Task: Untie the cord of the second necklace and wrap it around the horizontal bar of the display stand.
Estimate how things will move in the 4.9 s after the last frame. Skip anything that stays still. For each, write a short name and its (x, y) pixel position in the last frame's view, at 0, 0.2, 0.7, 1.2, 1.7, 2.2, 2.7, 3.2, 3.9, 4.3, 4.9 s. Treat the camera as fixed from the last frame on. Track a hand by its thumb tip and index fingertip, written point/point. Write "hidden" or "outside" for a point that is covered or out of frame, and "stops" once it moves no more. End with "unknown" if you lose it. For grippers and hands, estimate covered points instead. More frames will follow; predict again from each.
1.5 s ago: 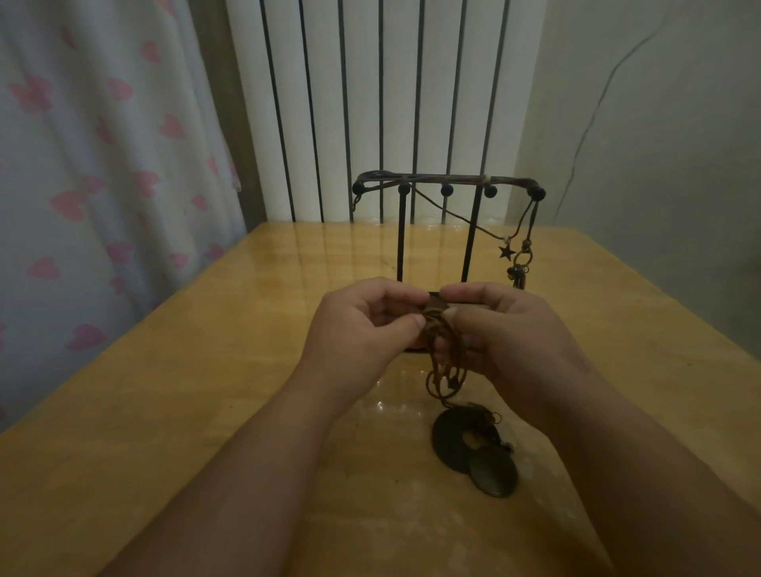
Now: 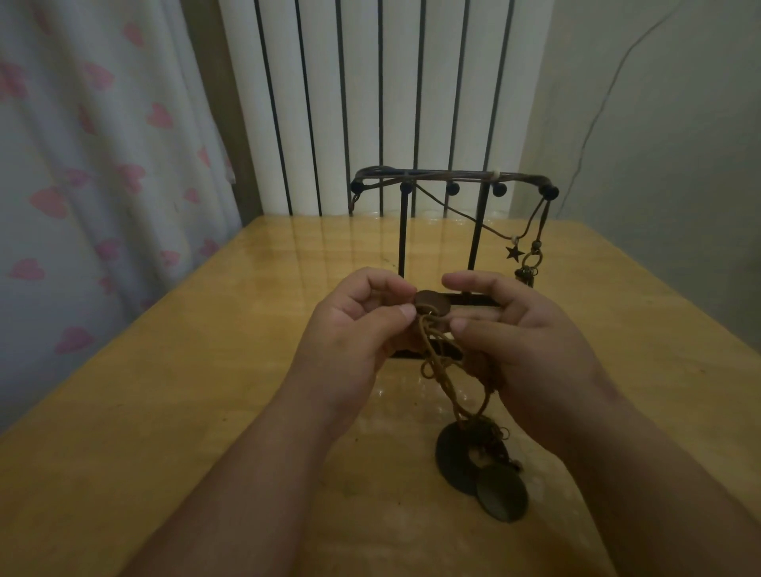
brown cord necklace with disc pendants: (466, 419) (463, 419) (461, 421) (462, 420) (459, 422) (461, 423) (461, 425) (452, 422) stops
left hand: (411, 309)/(422, 296) (407, 306)/(431, 293) (419, 319)/(429, 287) (417, 314)/(424, 289) (423, 323)/(424, 302) (412, 320)/(427, 293) (401, 317)/(418, 276) (403, 328)/(416, 271) (409, 323)/(419, 261) (415, 331)/(428, 260) (412, 340)/(422, 257)
right hand: (450, 323)/(442, 281) (455, 318)/(443, 298) (430, 319)/(434, 313) (462, 299)/(445, 309) (447, 310)/(445, 296) (447, 311)/(440, 302) (435, 321)/(431, 331) (564, 269)/(551, 259) (437, 333)/(417, 311) (442, 330)/(432, 336) (461, 313)/(447, 318)

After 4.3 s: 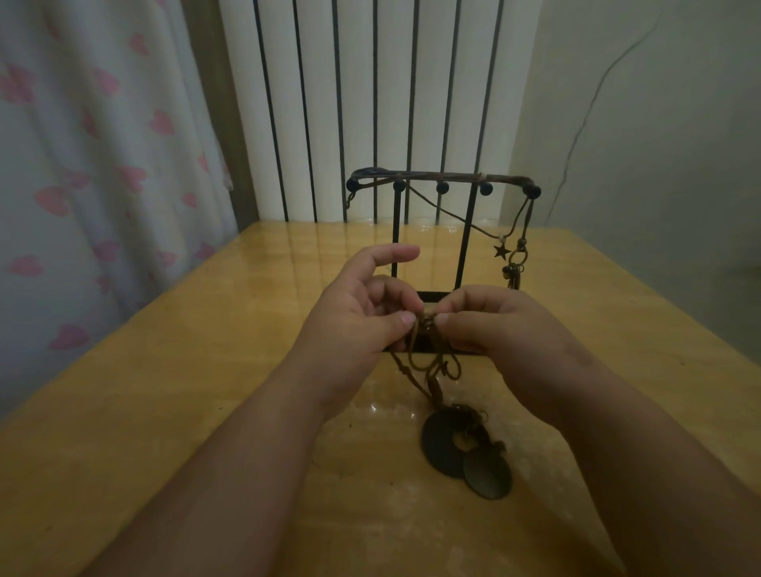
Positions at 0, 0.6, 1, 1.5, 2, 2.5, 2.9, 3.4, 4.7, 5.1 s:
brown cord necklace with disc pendants: (442, 407) (441, 410) (429, 415) stops
left hand: (407, 318)/(419, 250) (404, 328)/(414, 248) (405, 322)/(404, 241) (415, 318)/(432, 315) (415, 337)/(421, 323) (400, 321)/(409, 314) (407, 323)/(428, 297) (396, 306)/(412, 297) (391, 315)/(416, 293) (400, 315)/(407, 304)
right hand: (433, 317)/(423, 322) (450, 301)/(437, 305) (433, 301)/(428, 322) (427, 302)/(426, 316) (430, 309)/(424, 319) (420, 314)/(417, 324) (441, 294)/(437, 298) (471, 280)/(464, 276) (459, 300)/(451, 296) (425, 314)/(412, 308)

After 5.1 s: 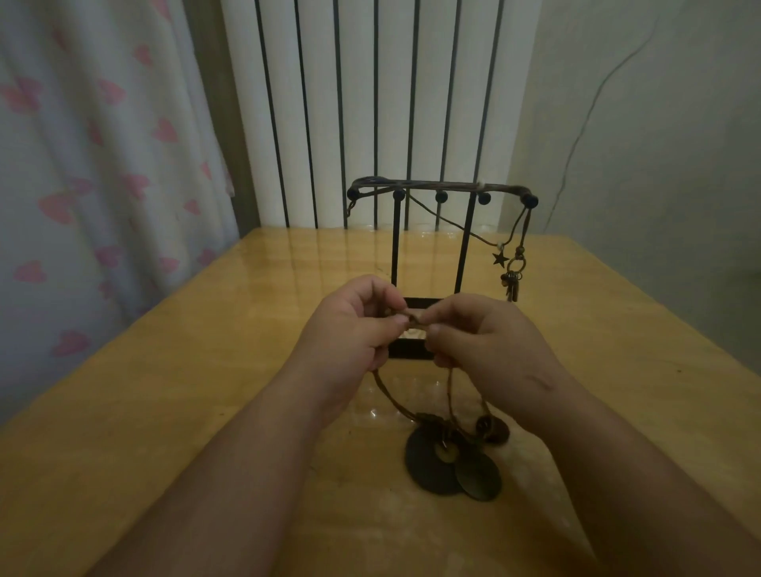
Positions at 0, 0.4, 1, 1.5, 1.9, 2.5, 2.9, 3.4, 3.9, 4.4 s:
left hand: (400, 323)/(406, 312) (396, 303)/(418, 289) (408, 323)/(427, 313) (390, 316)/(407, 305) (409, 301)/(422, 301) (431, 305)/(423, 318) (412, 308)/(423, 301) (421, 316)/(419, 313) (419, 313)/(425, 314) (421, 316)/(432, 319)
right hand: (425, 321)/(412, 315) (432, 313)/(430, 316) (429, 312)/(425, 314) (443, 295)/(432, 311) (435, 302)/(430, 306) (441, 295)/(429, 305) (436, 306)/(426, 316) (435, 305)/(426, 318) stops

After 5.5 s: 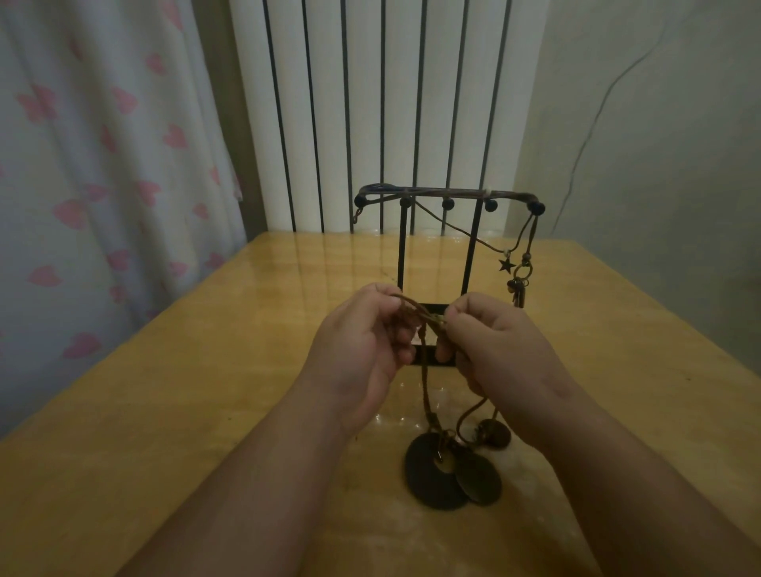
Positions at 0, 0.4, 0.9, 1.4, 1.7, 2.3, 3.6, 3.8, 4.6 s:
left hand: (396, 305)/(410, 306) (403, 321)/(430, 289) (390, 290)/(406, 284) (408, 319)/(420, 319) (382, 308)/(397, 317) (358, 264)/(379, 277) (407, 288)/(414, 331) (403, 286)/(409, 321) (402, 276)/(410, 307)
right hand: (442, 313)/(430, 330) (448, 319)/(440, 333) (442, 324)/(433, 340) (449, 327)/(445, 334) (443, 348)/(445, 350) (452, 344)/(458, 351) (454, 332)/(457, 328) (452, 336)/(450, 328) (437, 351)/(426, 340)

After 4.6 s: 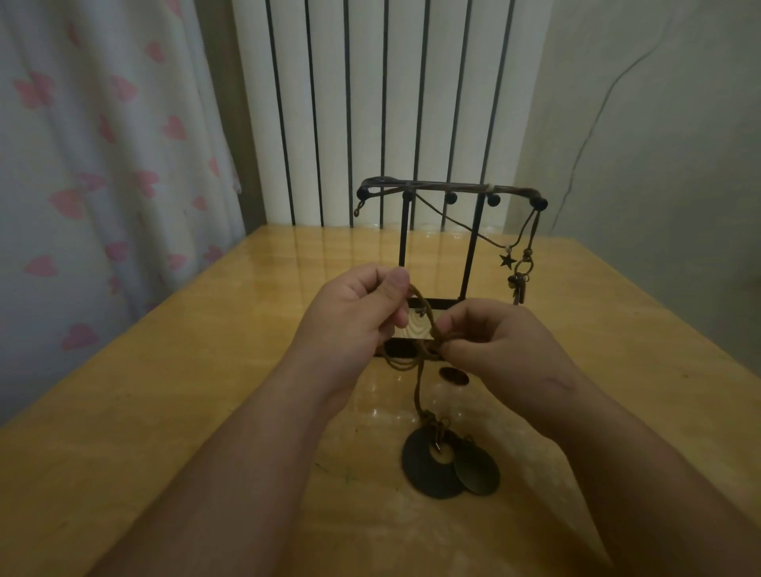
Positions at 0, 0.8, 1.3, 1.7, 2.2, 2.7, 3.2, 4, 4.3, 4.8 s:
left hand: (404, 269)/(413, 300) (404, 314)/(406, 274) (402, 316)/(407, 292) (395, 282)/(407, 297) (422, 328)/(436, 311) (418, 311)/(429, 318) (415, 335)/(428, 287) (419, 286)/(412, 340) (437, 300)/(425, 327) (406, 280)/(414, 318)
right hand: (438, 345)/(428, 333) (448, 335)/(433, 328) (444, 336)/(431, 332) (445, 333)/(438, 331) (449, 332)/(439, 328) (451, 333)/(443, 325) (452, 334)/(442, 324) (451, 335)/(439, 322) (458, 326)/(447, 313) (448, 335)/(438, 323)

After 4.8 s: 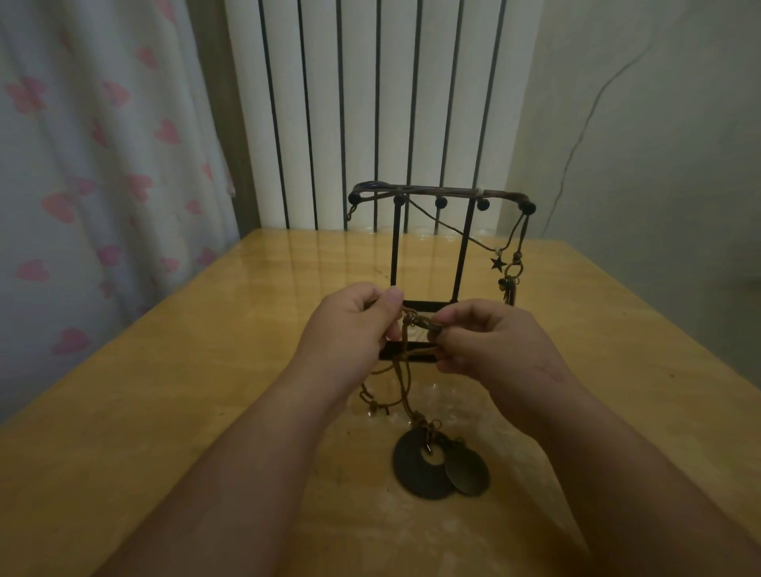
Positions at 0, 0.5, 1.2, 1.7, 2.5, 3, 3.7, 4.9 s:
brown cord necklace with disc pendants: (416, 418) (416, 418) (422, 409) (428, 410) (422, 411) (428, 409) (465, 415) (462, 411)
left hand: (397, 284)/(405, 321) (405, 311)/(412, 283) (343, 265)/(358, 261) (380, 304)/(386, 278) (395, 303)/(409, 340) (386, 312)/(404, 316) (355, 303)/(374, 289) (381, 332)/(383, 297)
right hand: (438, 337)/(429, 326) (437, 333)/(432, 325) (459, 317)/(448, 317) (467, 302)/(446, 297) (417, 361)/(419, 316) (449, 309)/(436, 314) (518, 278)/(505, 303) (486, 286)/(466, 311)

